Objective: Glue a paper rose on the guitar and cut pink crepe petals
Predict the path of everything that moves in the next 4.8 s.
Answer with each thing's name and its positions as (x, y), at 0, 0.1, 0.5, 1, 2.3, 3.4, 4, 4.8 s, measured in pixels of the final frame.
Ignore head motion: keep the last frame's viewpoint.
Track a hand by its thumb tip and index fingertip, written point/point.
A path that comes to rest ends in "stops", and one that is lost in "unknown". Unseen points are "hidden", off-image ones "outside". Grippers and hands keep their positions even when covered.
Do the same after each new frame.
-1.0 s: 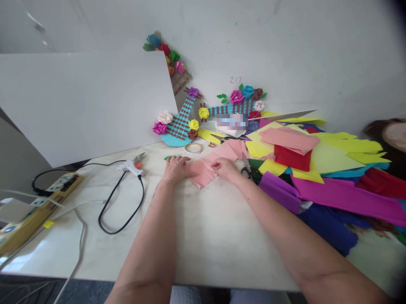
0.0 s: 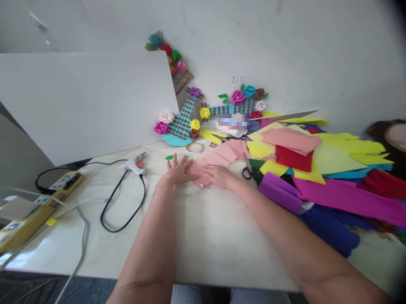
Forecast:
right hand: (206, 174)/(201, 169) (201, 175)/(201, 167) (197, 182)/(201, 168) (197, 185)/(201, 168) (197, 181)/(201, 167) (206, 165)/(205, 157) (213, 158)/(209, 144) (209, 150)/(210, 151)

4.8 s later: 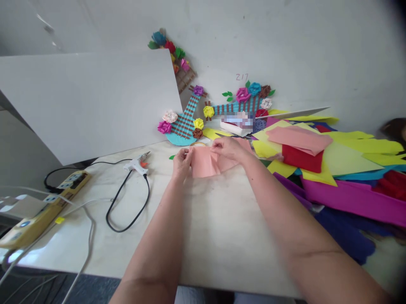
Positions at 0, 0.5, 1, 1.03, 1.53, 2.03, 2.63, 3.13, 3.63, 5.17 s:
pink crepe paper strip: (216, 160) (215, 155) (212, 154) (212, 154) (211, 156) (203, 156) (213, 154) (202, 164) (215, 153) (216, 154)
left hand: (194, 150)/(191, 156) (192, 151)/(190, 161) (192, 154)/(188, 163) (192, 155)/(188, 163) (192, 154)/(192, 158) (188, 155)/(189, 155) (189, 156)/(189, 157) (191, 161)/(192, 157) stops
right hand: (213, 150)/(214, 151) (210, 143)/(209, 144) (205, 140)/(205, 142) (205, 140)/(205, 142) (201, 145)/(202, 145) (201, 152)/(195, 146) (195, 168)/(192, 158) (186, 149)/(187, 151) (171, 154)/(173, 150) (197, 170)/(199, 159)

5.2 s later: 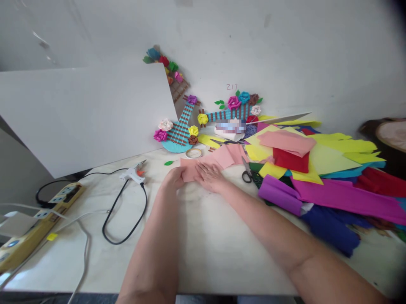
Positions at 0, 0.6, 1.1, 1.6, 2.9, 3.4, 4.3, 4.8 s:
left hand: (188, 168)/(190, 162) (187, 167)/(188, 164) (185, 166)/(189, 161) (188, 155)/(195, 160) (188, 160)/(192, 159) (191, 161)/(192, 158) (188, 160)/(190, 158) (186, 160)/(189, 158)
right hand: (194, 176)/(196, 165) (194, 181)/(199, 165) (195, 178)/(189, 168) (199, 167)/(192, 161) (196, 175)/(191, 170) (252, 169)/(255, 165) (251, 175)/(248, 172) (253, 170)/(251, 170)

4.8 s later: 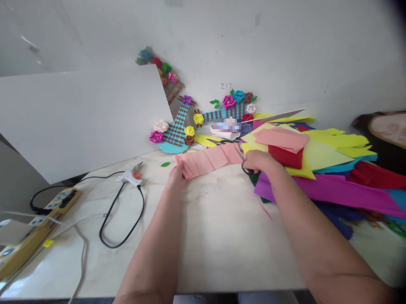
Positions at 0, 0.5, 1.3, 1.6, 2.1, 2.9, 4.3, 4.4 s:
black-handled scissors: (245, 163) (227, 163) (211, 177) (207, 177) (204, 177) stops
right hand: (248, 168)/(247, 168) (224, 165)/(222, 161) (206, 171)/(210, 183) (202, 170)/(204, 182) (200, 170)/(200, 180) (199, 169)/(197, 179) (196, 174)/(198, 181) (196, 174)/(198, 181)

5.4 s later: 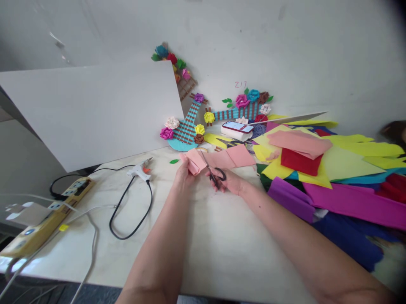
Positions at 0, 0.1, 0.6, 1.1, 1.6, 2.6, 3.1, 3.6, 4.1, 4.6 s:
left hand: (187, 157)/(192, 155) (187, 157)/(192, 155) (188, 157)/(192, 155) (188, 158)/(193, 155) (190, 156)/(196, 154) (192, 157)/(197, 155) (191, 157)/(196, 155) (191, 157)/(197, 154) (194, 157)/(202, 155) (195, 157)/(202, 155)
right hand: (210, 168)/(207, 176) (211, 167)/(207, 176) (210, 168)/(207, 175) (209, 170)/(208, 175) (212, 167)/(214, 176) (211, 165)/(213, 174) (210, 168)/(213, 172) (211, 167)/(214, 174) stops

